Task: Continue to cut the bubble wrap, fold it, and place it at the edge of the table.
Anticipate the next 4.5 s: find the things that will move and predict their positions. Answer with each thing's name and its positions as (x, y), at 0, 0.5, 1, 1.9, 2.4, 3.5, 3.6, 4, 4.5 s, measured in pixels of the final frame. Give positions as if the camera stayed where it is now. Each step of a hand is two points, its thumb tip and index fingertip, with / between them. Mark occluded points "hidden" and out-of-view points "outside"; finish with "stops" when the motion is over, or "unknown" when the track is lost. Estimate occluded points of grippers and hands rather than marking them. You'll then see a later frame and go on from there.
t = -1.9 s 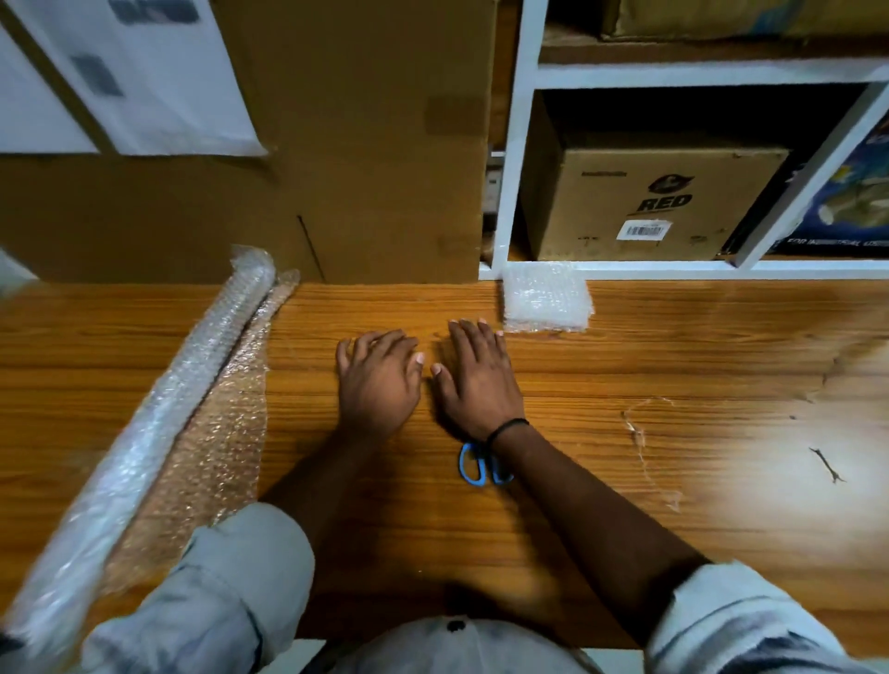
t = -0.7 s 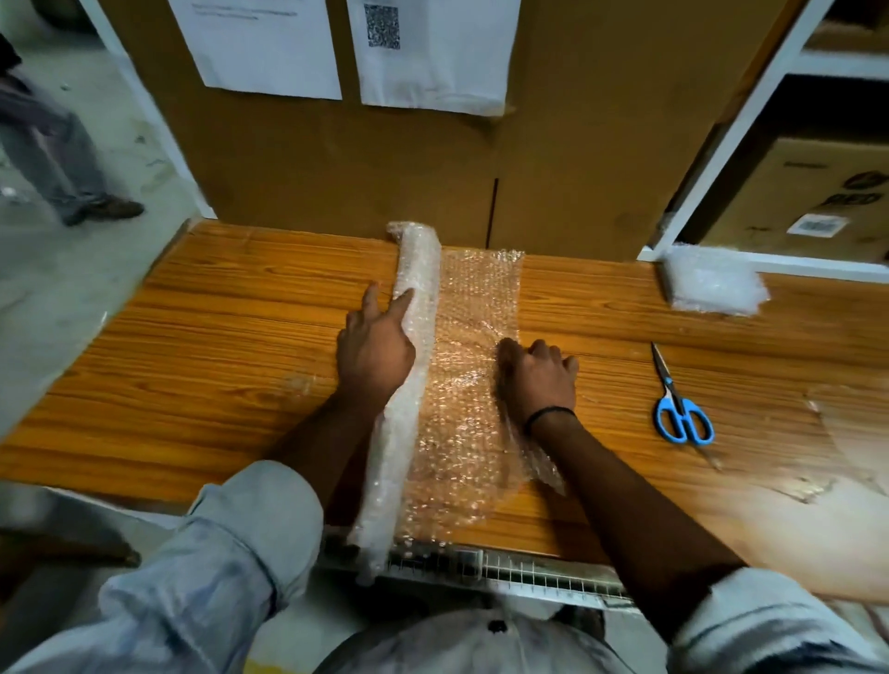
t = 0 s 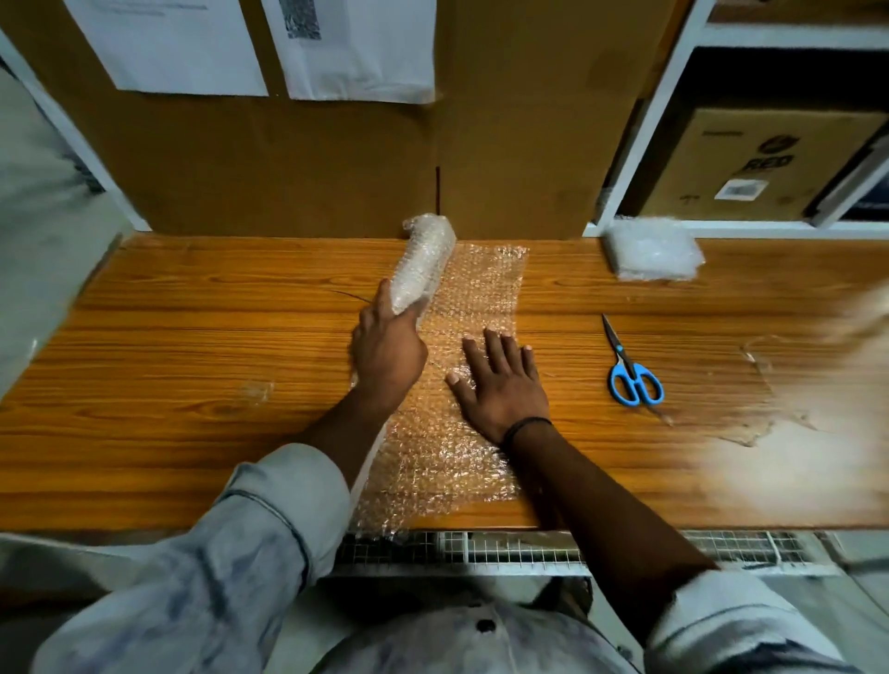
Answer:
bubble wrap roll: (408, 378) (413, 377) (394, 379) (393, 382) (377, 361) stops
blue-handled scissors: (628, 368) (628, 368) (628, 368) (628, 368) (621, 365) (534, 572) (535, 590) (540, 623) (510, 602)
left hand: (411, 335)/(421, 292) (438, 346)/(398, 295) (390, 327)/(363, 295) (416, 335)/(381, 286) (496, 414)/(482, 361) (457, 525)/(462, 490) (460, 526)/(462, 493) (474, 516)/(478, 509) (468, 508)/(468, 499)
right hand: (452, 373)/(470, 335) (488, 366)/(505, 331) (448, 380)/(463, 340) (524, 364)/(544, 336) (608, 398)/(623, 379) (516, 590)/(514, 588) (520, 610)/(516, 612) (531, 622)/(520, 648) (489, 599)/(488, 625)

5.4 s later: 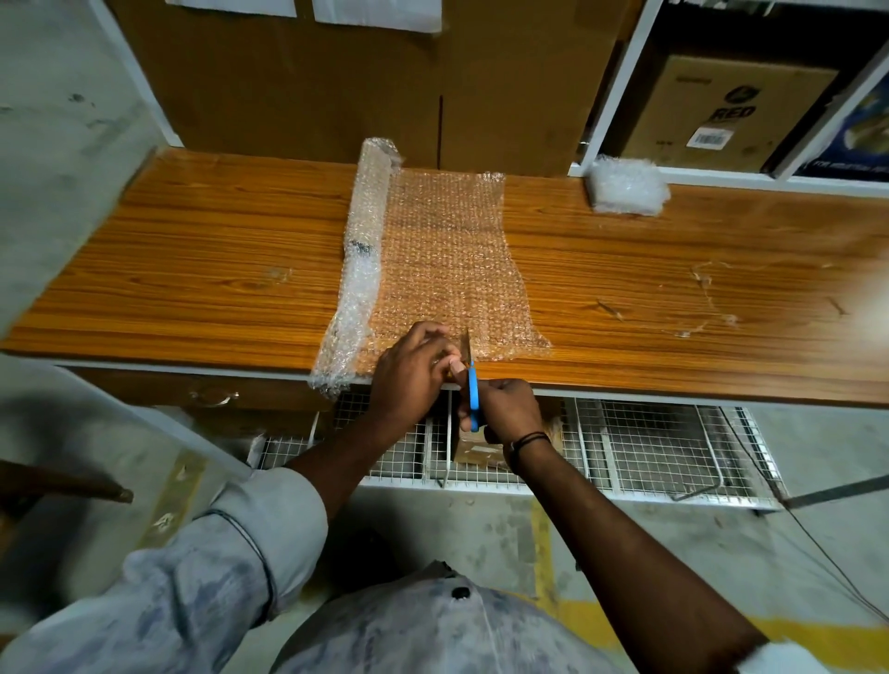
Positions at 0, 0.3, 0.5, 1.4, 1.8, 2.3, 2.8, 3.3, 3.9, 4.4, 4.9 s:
blue-handled scissors: (471, 378) (471, 362) (470, 359) (467, 323) (465, 312) (460, 310) (458, 305) (457, 290) (457, 283) (455, 267) (458, 247)
left hand: (444, 360)/(450, 353) (435, 361)/(449, 345) (438, 363)/(450, 346) (452, 358)/(451, 357) (450, 354)/(452, 355) (445, 287)/(443, 285) (446, 291)/(444, 287) (432, 296)/(447, 282) (434, 290)/(443, 277) (440, 284)/(441, 279) (442, 276)/(440, 278)
right hand: (458, 367)/(462, 403) (458, 350)/(460, 384) (458, 354)/(473, 384) (446, 313)/(465, 348) (444, 304)/(466, 335) (451, 325)/(460, 337) (453, 308)/(464, 328) (443, 284)/(451, 317) (442, 273)/(451, 308) (436, 255)/(450, 285) (435, 228)/(452, 266)

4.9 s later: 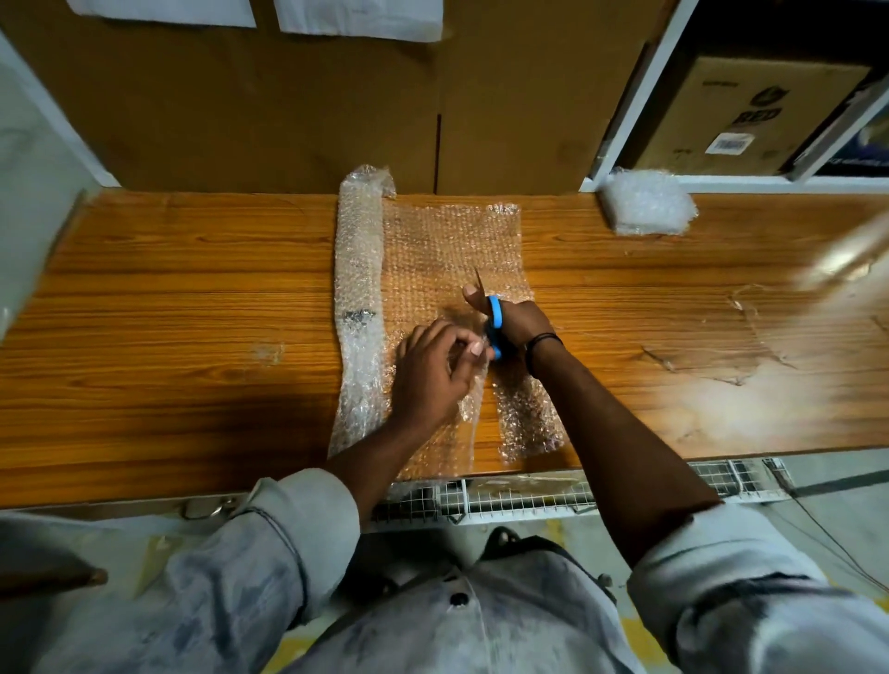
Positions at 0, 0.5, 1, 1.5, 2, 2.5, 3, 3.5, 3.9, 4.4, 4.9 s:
bubble wrap roll: (378, 327) (380, 323) (374, 318) (373, 315) (370, 317) (369, 315) stops
blue-handled scissors: (492, 311) (504, 316) (506, 319) (512, 306) (490, 281) (494, 270) (492, 261) (505, 275) (491, 246) (490, 239) (490, 225)
left hand: (472, 344)/(469, 345) (457, 314)/(457, 316) (475, 276)/(472, 275) (471, 271)/(471, 269) (461, 276)/(465, 268) (460, 273)/(466, 261) (465, 269)/(467, 264) (466, 262)/(466, 257) stops
right hand: (460, 289)/(479, 325) (480, 315)/(500, 338) (484, 313)/(488, 331) (492, 278)/(487, 312) (469, 255)/(472, 300) (467, 240)/(468, 286) (464, 240)/(485, 274) (485, 249)/(487, 286) (460, 214)/(466, 243) (460, 217)/(474, 254) (460, 193)/(473, 222)

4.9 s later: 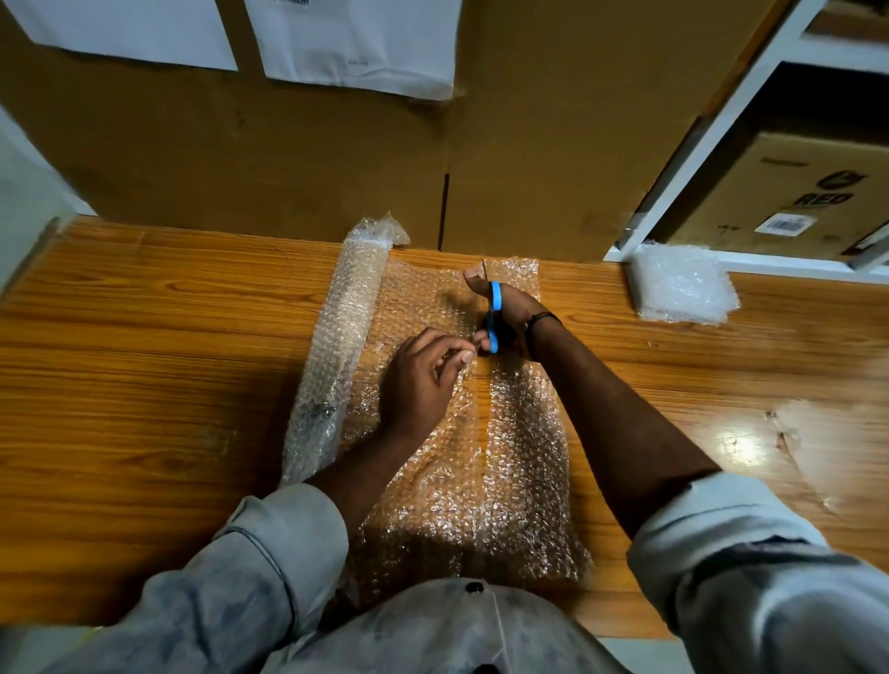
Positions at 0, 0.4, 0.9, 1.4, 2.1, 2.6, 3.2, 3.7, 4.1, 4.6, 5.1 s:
blue-handled scissors: (493, 306) (488, 306) (489, 295) (594, 387) (670, 460) (689, 463) stops
small piece of bubble wrap: hidden hidden (527, 421) (527, 421) (536, 431) (535, 432) (534, 413) (528, 395) (528, 388) (527, 389) (532, 381)
left hand: (464, 351)/(466, 347) (464, 350)/(464, 347) (461, 352)/(465, 350) (500, 383)/(489, 362) (546, 470)/(540, 446) (546, 471)/(540, 446) (507, 420)/(520, 390) (506, 430)/(493, 378) (504, 429)/(506, 410) (494, 429)/(516, 403) (523, 430)/(501, 377)
right hand: (460, 272)/(474, 297) (456, 286)/(470, 305) (459, 290)/(479, 318) (572, 392)/(592, 389) (623, 444)/(623, 445) (553, 596)/(545, 538) (559, 428)/(556, 426) (547, 371)/(537, 360) (527, 472)/(527, 437) (545, 462)/(542, 452) (560, 370)/(557, 380)

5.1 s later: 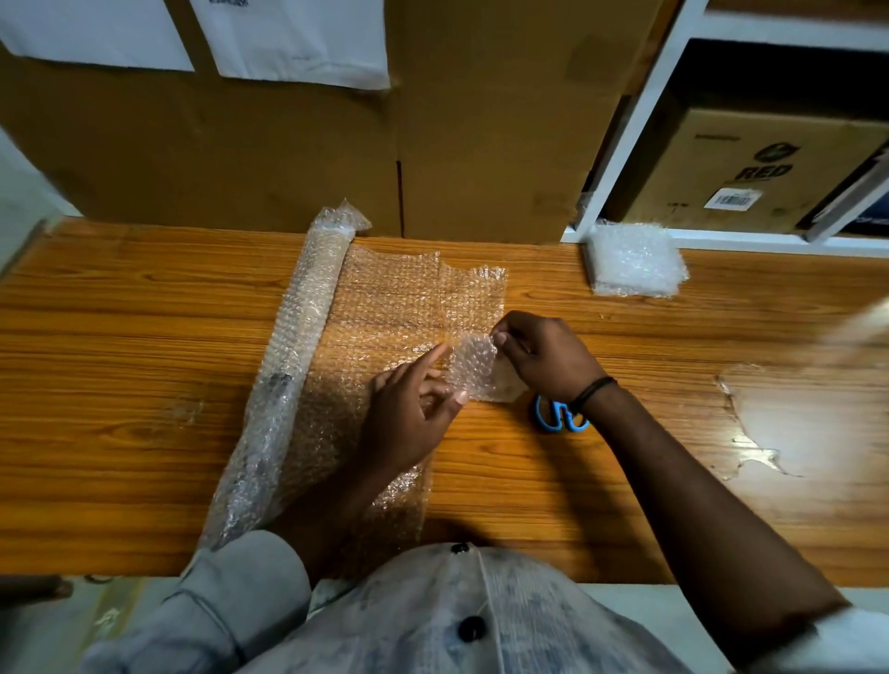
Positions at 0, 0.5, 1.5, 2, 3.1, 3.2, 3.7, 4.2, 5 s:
small piece of bubble wrap: (476, 347) (470, 340) (478, 337) (485, 333) (483, 315) (481, 314) (483, 325) (504, 293) (654, 235)
left hand: (464, 390)/(447, 344) (444, 388)/(449, 366) (457, 381)/(460, 377) (464, 359)/(454, 316) (455, 343)/(437, 305) (458, 344)/(439, 307) (463, 341)/(445, 312) (478, 311)/(458, 278) (633, 218)/(605, 197)
right hand: (499, 334)/(497, 344) (475, 307)/(472, 301) (484, 389)/(488, 370) (500, 334)/(506, 329) (474, 364)/(479, 332) (481, 347)/(485, 315) (467, 330)/(482, 291) (512, 275)/(520, 274) (677, 221)/(695, 210)

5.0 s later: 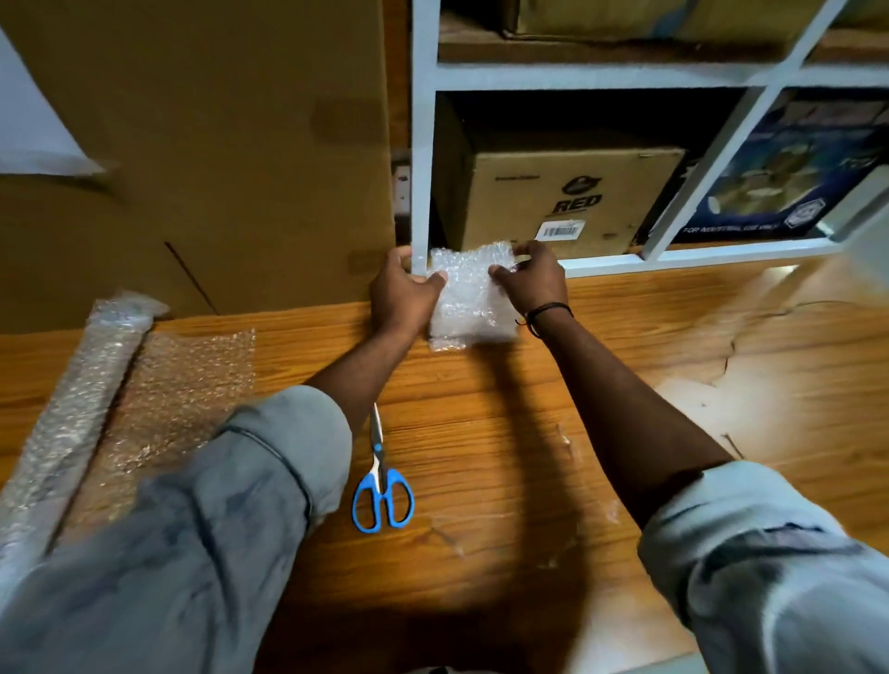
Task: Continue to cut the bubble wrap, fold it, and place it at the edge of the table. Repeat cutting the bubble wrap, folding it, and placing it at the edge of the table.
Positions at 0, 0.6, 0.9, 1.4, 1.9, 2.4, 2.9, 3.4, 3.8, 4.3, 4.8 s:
bubble wrap roll: (83, 438) (83, 438) (83, 438) (83, 438) (83, 438) (83, 438) (83, 438) (22, 583) (51, 562) (56, 575) (51, 577)
small piece of bubble wrap: (469, 285) (465, 296) (459, 309) (455, 311) (462, 306) stops
left hand: (443, 271)/(414, 250) (461, 288)/(457, 260) (447, 315)/(441, 286) (444, 314)/(440, 283) (431, 292)/(422, 262) (383, 374)/(372, 346) (217, 474)/(214, 440) (94, 579)/(83, 529) (63, 567)/(28, 501) (106, 549)/(73, 484) (102, 581)/(81, 517)
right hand: (491, 267)/(510, 252) (471, 289)/(473, 263) (466, 309)/(469, 281) (465, 308)/(469, 285) (466, 310)/(480, 270) (394, 409)/(401, 352) (266, 473)/(293, 420) (177, 533)/(218, 486) (253, 492)/(267, 441) (145, 566)/(172, 494) (139, 582)/(187, 502)

